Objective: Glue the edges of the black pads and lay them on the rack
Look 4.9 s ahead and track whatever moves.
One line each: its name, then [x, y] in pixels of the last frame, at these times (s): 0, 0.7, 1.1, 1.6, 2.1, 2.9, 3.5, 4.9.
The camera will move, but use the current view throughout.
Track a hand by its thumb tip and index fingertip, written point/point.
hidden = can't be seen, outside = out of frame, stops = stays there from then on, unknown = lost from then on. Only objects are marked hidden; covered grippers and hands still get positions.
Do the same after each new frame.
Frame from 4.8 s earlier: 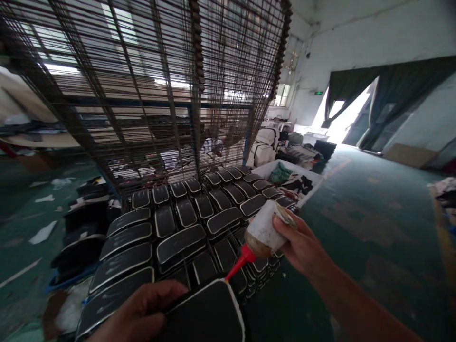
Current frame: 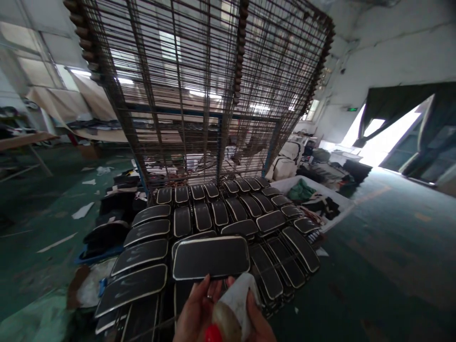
glue bottle with red nozzle: [234, 310] [258, 310] [266, 272] [289, 243] [288, 244] [273, 276] [264, 309] [258, 286]
black pad with pale edging: [211, 257] [211, 287] [204, 285] [198, 302] [199, 299] [194, 304] [191, 312] [210, 309]
left hand: [213, 276]/[206, 276] [168, 281]/[182, 275] [200, 291]/[211, 271] [190, 316]/[209, 289] [195, 311]/[211, 288] [196, 294]/[209, 269] [190, 285]/[200, 269] [199, 311]/[210, 268]
right hand: [251, 292]/[231, 282] [262, 285]/[246, 277] [274, 248]/[259, 243] [299, 237]/[292, 216] [299, 234]/[294, 226] [286, 264]/[281, 250] [279, 302]/[272, 274] [265, 270]/[261, 253]

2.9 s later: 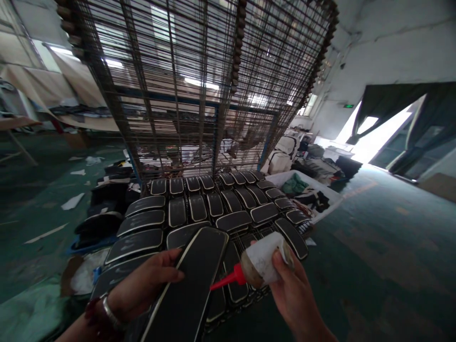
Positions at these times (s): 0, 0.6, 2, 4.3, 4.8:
glue bottle with red nozzle: [264, 261] [254, 290] [249, 270] hidden hidden
black pad with pale edging: [188, 289] [184, 296] [203, 293] hidden [254, 250]
left hand: [189, 279]/[202, 256] [183, 271]/[194, 256] [192, 294]/[204, 255] unknown
right hand: [276, 250]/[272, 238] [269, 284]/[263, 259] [257, 256]/[253, 240] unknown

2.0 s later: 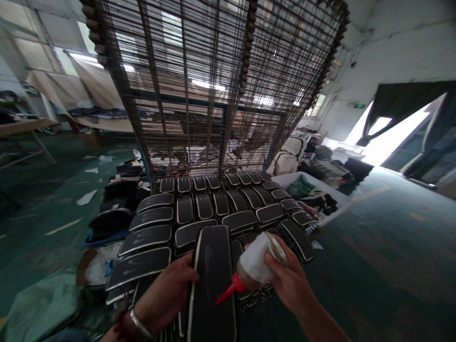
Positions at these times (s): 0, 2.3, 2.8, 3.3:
glue bottle with red nozzle: [259, 262] hidden hidden [235, 256]
black pad with pale edging: [212, 285] hidden [260, 249] [260, 249]

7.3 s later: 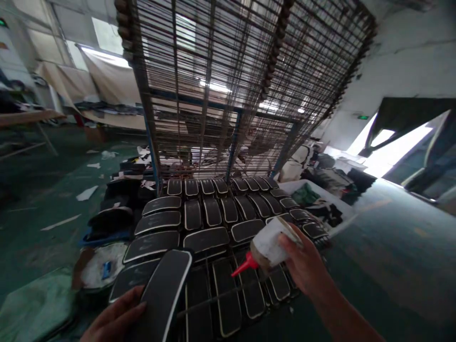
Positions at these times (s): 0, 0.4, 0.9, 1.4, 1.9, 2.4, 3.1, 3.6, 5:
glue bottle with red nozzle: [271, 245] [323, 236] [316, 250] [314, 254] [325, 267] [322, 248] [308, 267] [303, 301] [297, 302]
black pad with pale edging: [161, 296] [239, 322] outside outside [226, 341] [228, 307] [219, 320] [208, 332] [201, 270]
left hand: [144, 299]/[148, 290] [225, 320]/[236, 309] outside/[236, 324] outside/[226, 314] [207, 328]/[221, 309] [218, 308]/[225, 287] [219, 297]/[221, 278] [212, 286]/[212, 272] [184, 273]/[184, 261]
right hand: [279, 235]/[275, 226] [342, 224]/[328, 222] [332, 237]/[315, 232] [331, 243]/[308, 228] [348, 254]/[316, 234] [343, 239]/[328, 231] [326, 258]/[313, 246] [324, 294]/[304, 269] [325, 318]/[301, 273]

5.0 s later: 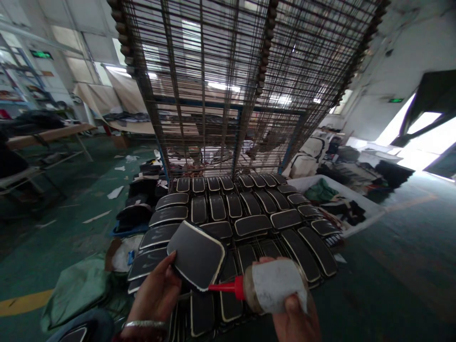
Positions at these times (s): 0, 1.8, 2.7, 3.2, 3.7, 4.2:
glue bottle with red nozzle: [274, 286] [256, 271] [291, 233] [293, 234] [285, 252] [277, 271]
black pad with pale edging: [195, 256] [223, 251] [201, 289] [201, 289] [199, 291] [194, 295]
right hand: [295, 300]/[285, 262] [268, 251]/[252, 246] [306, 224]/[295, 213] [310, 226]/[304, 216] [301, 243]/[293, 232] [296, 264]/[285, 246]

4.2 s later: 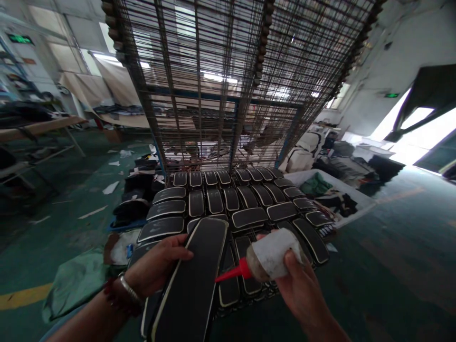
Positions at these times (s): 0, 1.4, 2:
glue bottle with red nozzle: [271, 256] [254, 225] [264, 236]
black pad with pale edging: [192, 281] [210, 274] [208, 275]
right hand: [289, 250]/[280, 234] [265, 217]/[263, 214] [273, 240]/[273, 217]

